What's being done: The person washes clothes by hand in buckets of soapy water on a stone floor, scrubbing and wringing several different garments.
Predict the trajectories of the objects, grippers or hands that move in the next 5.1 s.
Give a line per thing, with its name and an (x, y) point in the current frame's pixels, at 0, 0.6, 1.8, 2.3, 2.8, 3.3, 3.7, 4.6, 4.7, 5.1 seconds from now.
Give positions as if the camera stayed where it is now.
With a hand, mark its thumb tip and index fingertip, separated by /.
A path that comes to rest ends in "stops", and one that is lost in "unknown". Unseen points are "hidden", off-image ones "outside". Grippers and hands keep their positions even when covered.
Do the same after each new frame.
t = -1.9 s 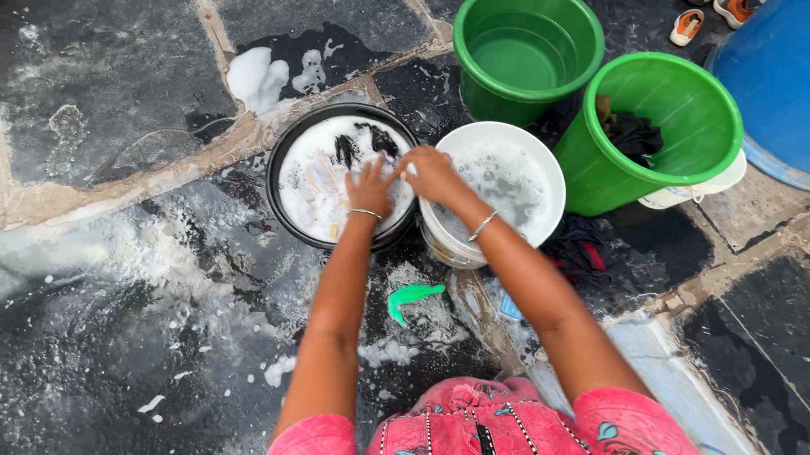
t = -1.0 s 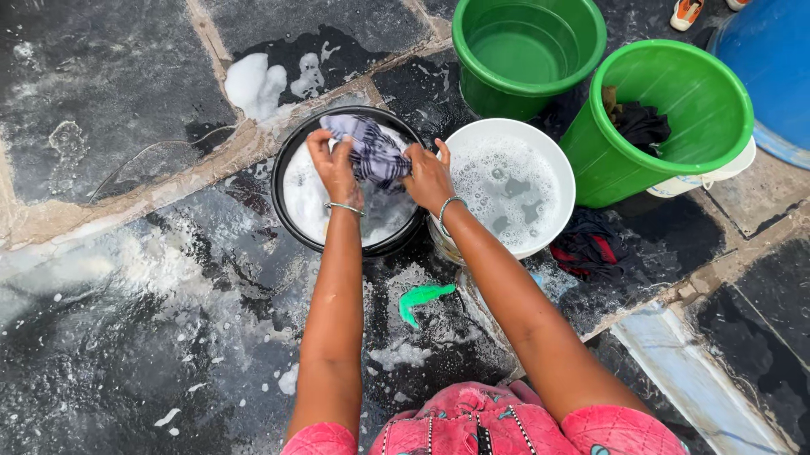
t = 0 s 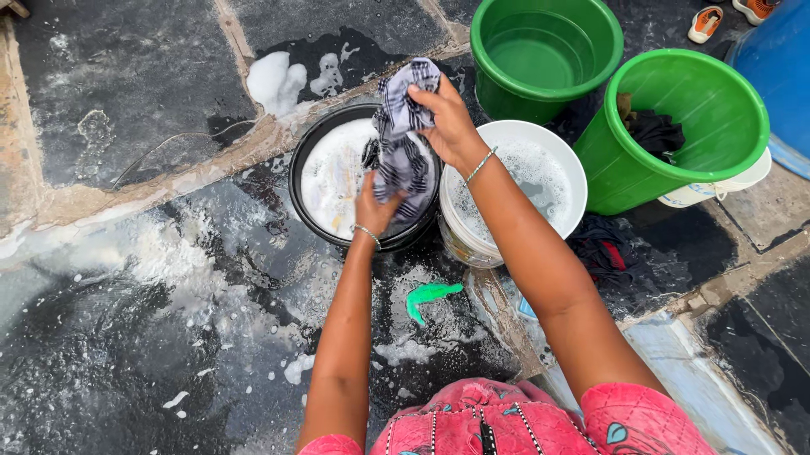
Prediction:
black and white plaid cloth: (402, 139) (394, 160) (383, 184) (374, 170) (362, 151) (379, 180) (381, 186) (367, 156) (369, 148) (382, 133)
left hand: (408, 194)/(380, 176) (367, 171)/(353, 148) (350, 196)/(356, 190) (374, 204)/(372, 200) (307, 134)/(323, 120) (372, 195)/(373, 183) (360, 198)/(364, 195) (346, 136)/(334, 108) (343, 150)/(366, 145) (407, 182)/(414, 178)
right hand: (413, 88)/(410, 73) (406, 156)/(398, 147) (408, 163)/(391, 156) (396, 190)/(403, 189) (406, 109)/(379, 80) (397, 189)/(392, 177) (401, 185)/(390, 171) (367, 143)/(352, 114) (352, 115)/(340, 79) (356, 71)/(363, 42)

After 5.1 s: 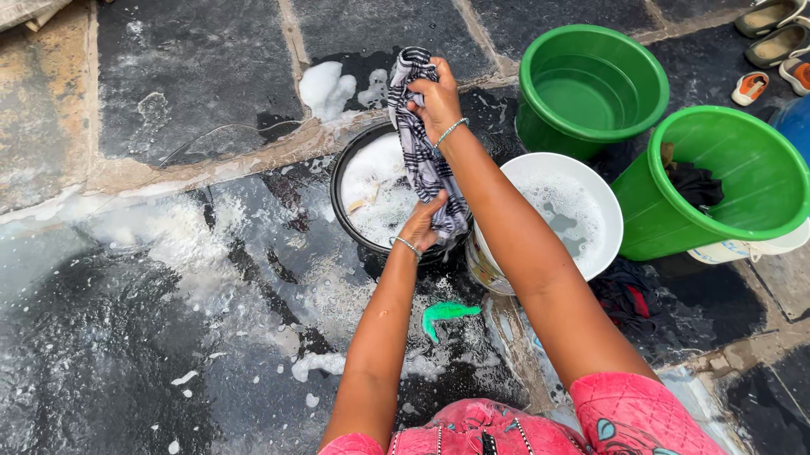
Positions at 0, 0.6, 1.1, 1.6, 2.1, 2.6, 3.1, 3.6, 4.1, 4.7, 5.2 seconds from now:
black and white plaid cloth: (424, 145) (424, 186) (448, 180) (444, 177) (441, 174) (534, 209) (526, 200) (519, 192) (516, 212) (527, 212) (528, 223)
left hand: (441, 195)/(446, 193) (401, 184)/(436, 174) (453, 196)/(469, 189) (444, 209)/(443, 212) (463, 203)/(438, 187) (526, 191)/(521, 193) (496, 218)/(496, 212) (492, 187)/(491, 176) (509, 182)/(497, 184) (500, 197)/(514, 187) (500, 206)/(507, 203)
right hand: (412, 84)/(423, 59) (439, 176)/(419, 170) (461, 144)/(428, 137) (403, 162)/(403, 155) (425, 156)/(443, 144) (555, 205)/(545, 199) (510, 224)/(514, 212) (534, 189)/(542, 183) (536, 226)/(537, 187) (567, 218)/(553, 177) (559, 217)/(550, 191)

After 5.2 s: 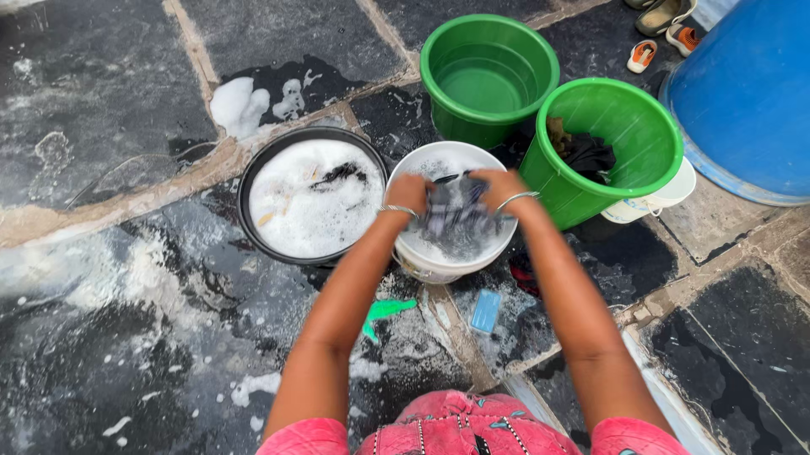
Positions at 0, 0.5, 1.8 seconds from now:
black and white plaid cloth: (456, 209) (464, 172) (462, 180)
left hand: (427, 196)/(433, 193) (428, 83)/(430, 78) (465, 172)/(484, 173)
right hand: (483, 198)/(471, 175) (470, 136)/(488, 110) (527, 162)/(509, 161)

